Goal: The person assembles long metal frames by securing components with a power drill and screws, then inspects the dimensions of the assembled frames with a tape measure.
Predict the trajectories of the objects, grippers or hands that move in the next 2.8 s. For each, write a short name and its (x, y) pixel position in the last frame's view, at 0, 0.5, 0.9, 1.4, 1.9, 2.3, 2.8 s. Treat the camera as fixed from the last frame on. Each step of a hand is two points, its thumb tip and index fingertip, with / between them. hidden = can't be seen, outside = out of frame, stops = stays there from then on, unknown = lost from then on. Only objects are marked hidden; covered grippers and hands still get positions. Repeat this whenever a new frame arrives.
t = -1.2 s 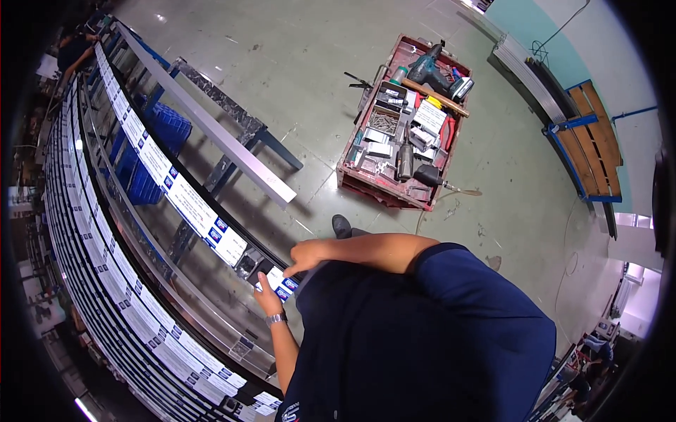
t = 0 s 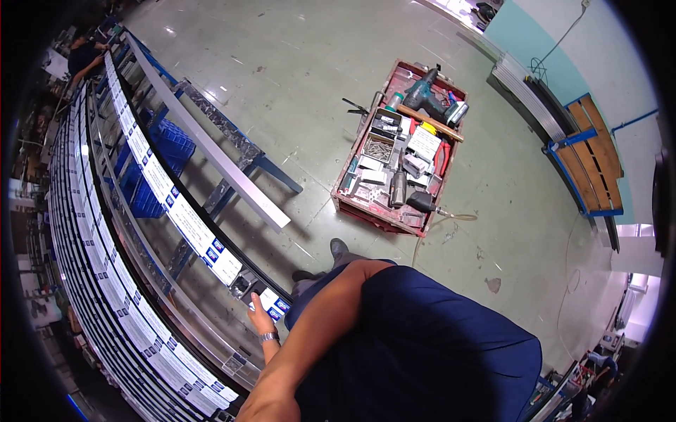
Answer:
long metal frame with white and blue protective film: (172, 198) (158, 205) (169, 199) (136, 166) (135, 165) (132, 168) (168, 207)
left hand: (251, 294)/(257, 298) (249, 294)/(258, 299) (261, 291)/(262, 291) (265, 286)/(266, 286) (267, 285)/(267, 284) (262, 286)/(241, 285) (269, 292)/(245, 290)
right hand: outside outside outside (276, 339)/(268, 328) (291, 288)/(285, 268) (286, 289)/(276, 258) (292, 294)/(270, 262)

